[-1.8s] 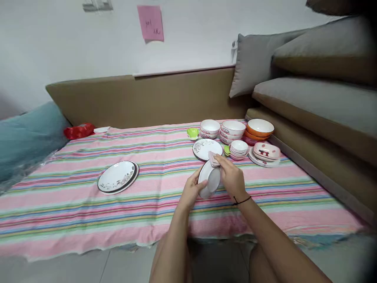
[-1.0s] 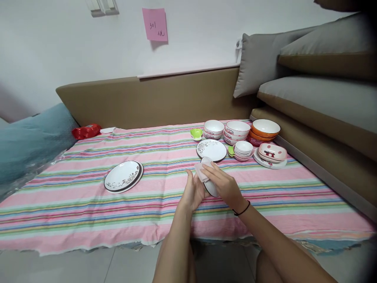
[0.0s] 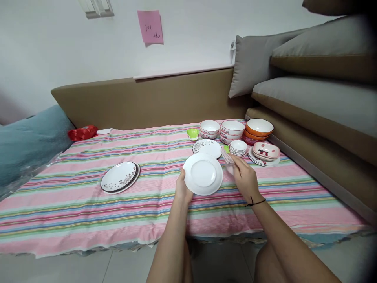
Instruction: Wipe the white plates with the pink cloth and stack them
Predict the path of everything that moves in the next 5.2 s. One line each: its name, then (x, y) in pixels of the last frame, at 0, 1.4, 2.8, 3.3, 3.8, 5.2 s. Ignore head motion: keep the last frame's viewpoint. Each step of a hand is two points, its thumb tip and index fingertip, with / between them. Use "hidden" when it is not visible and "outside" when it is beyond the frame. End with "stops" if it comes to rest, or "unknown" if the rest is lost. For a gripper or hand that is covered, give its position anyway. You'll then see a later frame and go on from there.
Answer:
white plate with brown flower pattern: (203, 174) (210, 186) (189, 166) (191, 168) (198, 168) (199, 169)
pink cloth: (228, 161) (214, 173) (208, 179) (197, 187) (225, 164) (215, 188)
left hand: (183, 166)/(193, 162) (194, 169)/(203, 168) (171, 167)/(179, 160) (173, 169)/(184, 162) (179, 165)/(187, 160) (178, 165)/(188, 161)
right hand: (236, 165)/(227, 154) (221, 171)/(208, 170) (219, 182)/(205, 172) (204, 188)/(191, 182) (233, 169)/(224, 159) (226, 186)/(209, 187)

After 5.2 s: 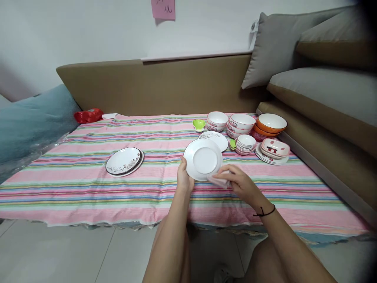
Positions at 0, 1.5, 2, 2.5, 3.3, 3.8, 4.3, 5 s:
white plate with brown flower pattern: (203, 160) (197, 155) (209, 168) (202, 159) (192, 156) (196, 180) (178, 213) (204, 269)
pink cloth: (218, 180) (215, 176) (220, 158) (214, 167) (218, 172) (235, 189) (233, 254) (240, 230)
left hand: (182, 154)/(193, 151) (176, 157)/(185, 149) (194, 155)/(202, 156) (181, 155)/(190, 150) (170, 160)/(179, 152) (179, 179)/(183, 170) (155, 216)/(164, 198) (177, 252)/(182, 225)
right hand: (229, 179)/(212, 178) (224, 178)/(210, 177) (228, 161)/(214, 154) (223, 171)/(209, 163) (226, 174)/(212, 169) (240, 193)/(238, 179) (229, 270)/(228, 234) (233, 245)/(233, 221)

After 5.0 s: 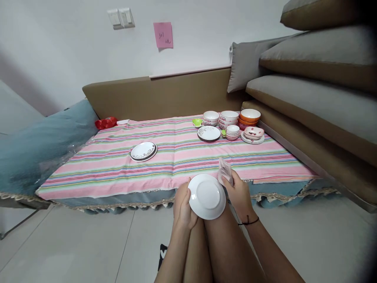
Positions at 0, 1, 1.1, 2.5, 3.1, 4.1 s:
pink cloth: (225, 171) (200, 176) (194, 182) (199, 209) (235, 183) (206, 215)
left hand: (189, 188)/(191, 178) (189, 185)/(199, 182) (189, 185)/(200, 181) (181, 185)/(200, 183) (189, 185)/(201, 182) (190, 185)/(202, 183)
right hand: (221, 178)/(222, 168) (209, 180)/(202, 174) (203, 184)/(194, 180) (207, 211)/(196, 208) (247, 189)/(232, 178) (211, 216)/(204, 215)

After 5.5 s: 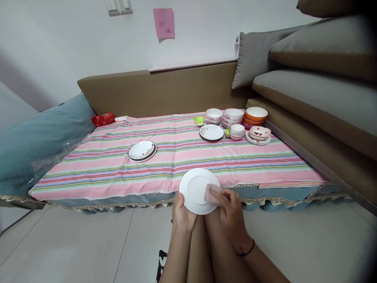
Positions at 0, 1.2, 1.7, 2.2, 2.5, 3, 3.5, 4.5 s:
white plate with brown flower pattern: (200, 191) (204, 195) (204, 195) (202, 197) (200, 196) (196, 195) (190, 192) (203, 195)
pink cloth: (212, 194) (194, 202) (223, 189) (195, 194) (208, 216) (212, 184) (191, 199) (210, 218)
left hand: (180, 191)/(190, 183) (189, 192)/(197, 188) (185, 190)/(194, 183) (185, 193)/(194, 187) (184, 193)/(192, 188) (180, 191)/(191, 186) (177, 188)/(185, 185) (180, 192)/(193, 185)
right hand: (223, 201)/(211, 191) (206, 206)/(191, 200) (234, 193)/(220, 185) (207, 199)/(193, 193) (218, 215)/(203, 216) (223, 191)/(213, 179) (204, 203)/(186, 197) (223, 218)/(204, 215)

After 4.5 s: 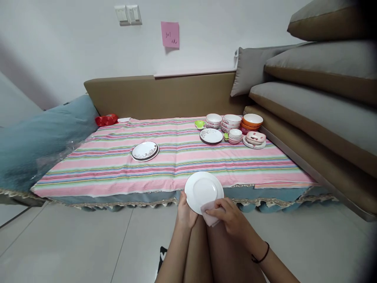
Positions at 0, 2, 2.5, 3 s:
pink cloth: (210, 213) (209, 225) (202, 199) (209, 218)
left hand: (182, 189)/(194, 183) (186, 187)/(195, 182) (186, 187)/(197, 182) (189, 186)/(197, 181)
right hand: (222, 213)/(205, 210) (221, 225)/(205, 221) (213, 207)/(202, 191) (221, 217)/(204, 217)

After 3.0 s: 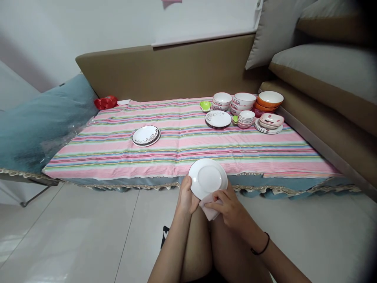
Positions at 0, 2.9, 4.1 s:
white plate with brown flower pattern: (208, 179) (206, 179) (194, 127)
pink cloth: (210, 206) (206, 199) (221, 117)
left hand: (190, 174)/(198, 168) (190, 175)/(197, 170) (199, 136)/(205, 124)
right hand: (222, 205)/(204, 204) (210, 199)/(206, 202) (220, 117)/(219, 115)

